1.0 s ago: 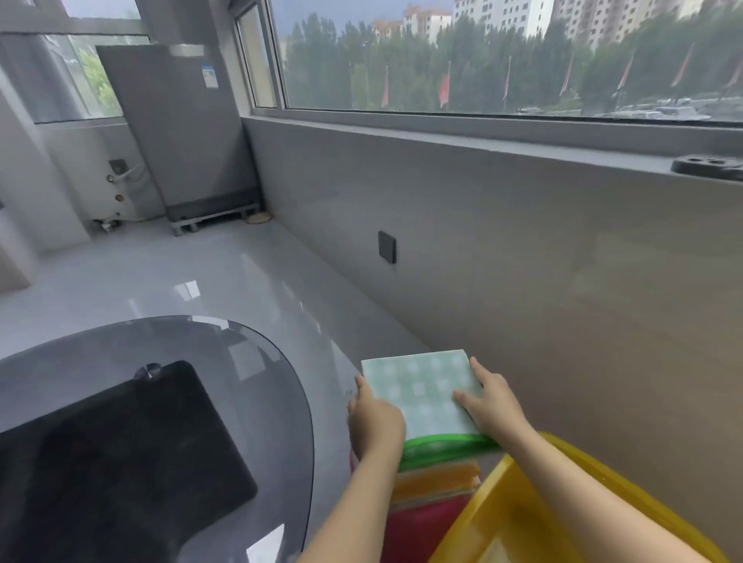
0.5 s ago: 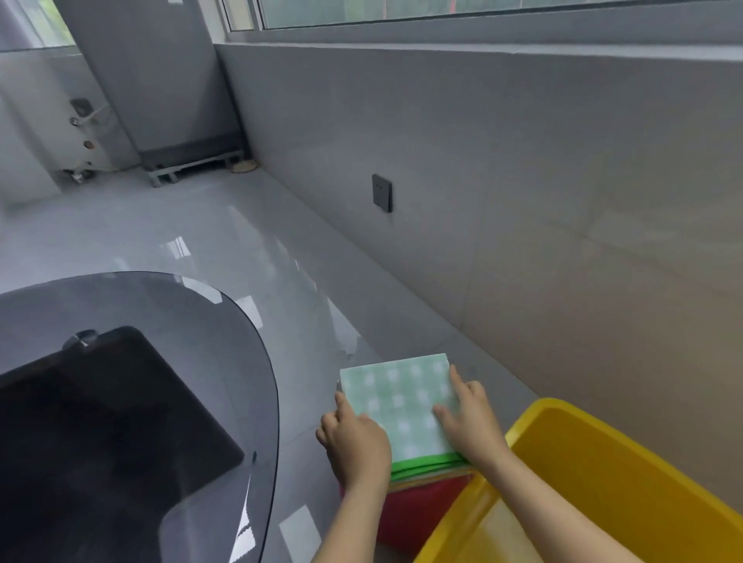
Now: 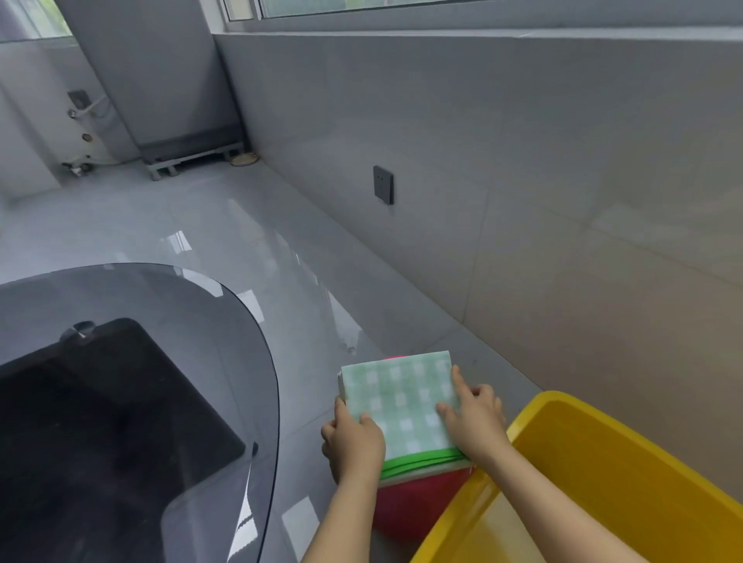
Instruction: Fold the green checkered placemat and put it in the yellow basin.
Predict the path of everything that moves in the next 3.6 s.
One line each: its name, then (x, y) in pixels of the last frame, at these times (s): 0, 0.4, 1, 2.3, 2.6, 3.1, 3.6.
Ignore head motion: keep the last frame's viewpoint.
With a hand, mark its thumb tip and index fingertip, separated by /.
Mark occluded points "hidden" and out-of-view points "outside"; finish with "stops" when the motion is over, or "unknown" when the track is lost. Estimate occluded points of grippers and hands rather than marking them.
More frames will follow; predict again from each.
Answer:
green checkered placemat: (402, 410) (396, 409) (471, 391) outside outside outside (538, 561)
stack of folded orange and beige mats: (424, 471) (418, 476) outside (509, 523) (493, 522) (490, 521) (495, 514)
left hand: (358, 415)/(339, 395) (351, 411)/(337, 434) (395, 387)/(384, 398) outside outside outside (513, 560)/outside
right hand: (440, 397)/(457, 360) (439, 394)/(443, 401) (531, 381)/(513, 399) (565, 512)/(564, 500) (550, 521)/(553, 510) (540, 521)/(551, 512) (542, 508)/(557, 504)

